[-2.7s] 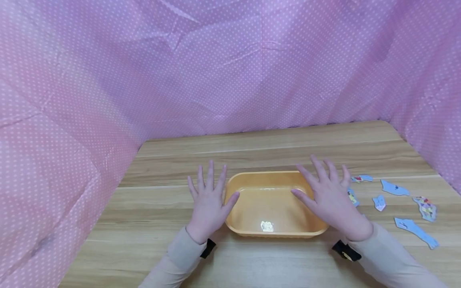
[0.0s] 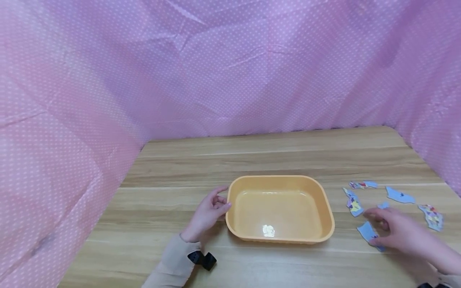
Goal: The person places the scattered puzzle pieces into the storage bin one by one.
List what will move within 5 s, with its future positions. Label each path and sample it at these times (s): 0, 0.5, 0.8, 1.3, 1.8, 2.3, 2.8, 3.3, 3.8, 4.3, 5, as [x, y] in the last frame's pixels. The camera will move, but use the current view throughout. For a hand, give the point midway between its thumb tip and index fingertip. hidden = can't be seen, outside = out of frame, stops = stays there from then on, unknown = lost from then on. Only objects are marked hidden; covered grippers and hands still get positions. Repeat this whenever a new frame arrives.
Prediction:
wide plain light-blue puzzle piece: [370, 234] [368, 234] [368, 234] [368, 233] [371, 235] [360, 226] [345, 218] [340, 212] [339, 202] [313, 185] [278, 164]
right hand: [368, 231] [366, 235] [365, 236] [366, 236] [365, 236] [357, 226] [342, 215] [338, 208] [337, 197] [312, 180] [277, 161]

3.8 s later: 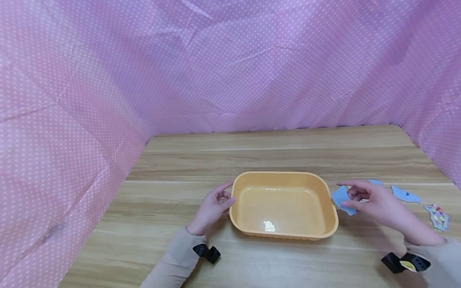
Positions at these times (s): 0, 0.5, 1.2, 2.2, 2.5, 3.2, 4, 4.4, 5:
wide plain light-blue puzzle piece: [344, 200] [318, 182] [283, 161] [257, 180] [256, 187] [254, 192] [253, 193] [252, 197] [250, 198]
right hand: [341, 195] [318, 178] [282, 157] [255, 179] [253, 186] [250, 192] [249, 193] [250, 197] [250, 198]

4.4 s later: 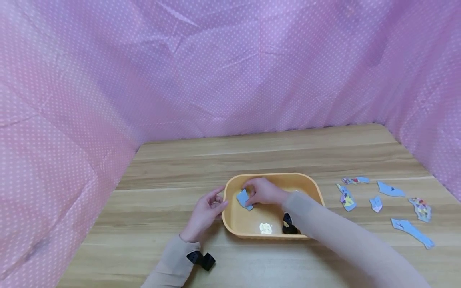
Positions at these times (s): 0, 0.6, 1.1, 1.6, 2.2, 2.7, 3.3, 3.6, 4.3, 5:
right hand: [241, 199] [241, 201] [241, 196] [241, 185] [248, 169] [273, 169] [312, 175] [323, 177] [338, 185] [341, 193]

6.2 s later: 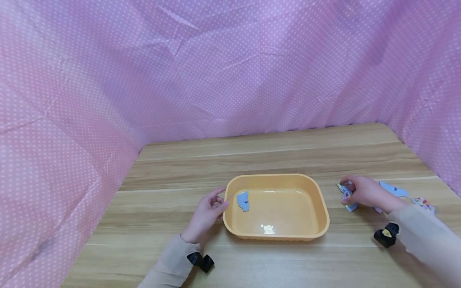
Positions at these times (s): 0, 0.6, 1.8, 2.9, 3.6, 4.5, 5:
blue puzzle piece with yellow and purple print: [347, 198] [346, 197] [342, 195] [331, 183] [306, 169] [264, 174] [260, 185]
right hand: [343, 195] [340, 195] [335, 187] [329, 174] [306, 160] [263, 168] [257, 178]

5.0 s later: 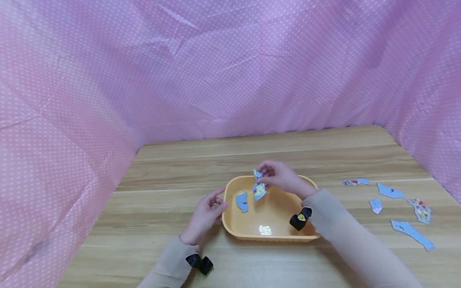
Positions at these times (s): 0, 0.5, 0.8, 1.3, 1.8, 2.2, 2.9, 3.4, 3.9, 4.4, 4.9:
blue puzzle piece with yellow and purple print: [259, 186] [257, 196] [257, 199] [259, 203] stops
right hand: [257, 179] [253, 190] [253, 195] [256, 198] [255, 199] [254, 200] [254, 198] [254, 195] [253, 189] [254, 180] [273, 167]

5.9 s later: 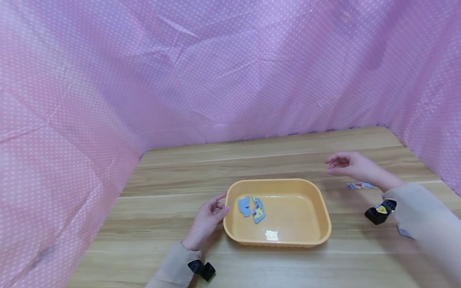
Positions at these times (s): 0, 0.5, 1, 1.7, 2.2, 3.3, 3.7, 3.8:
narrow blue puzzle piece with red print: [359, 186] [359, 186] [359, 186] [356, 186] [353, 186] [351, 185] stops
right hand: [328, 168] [345, 173] [352, 181] [353, 187] [351, 188] [349, 188] stops

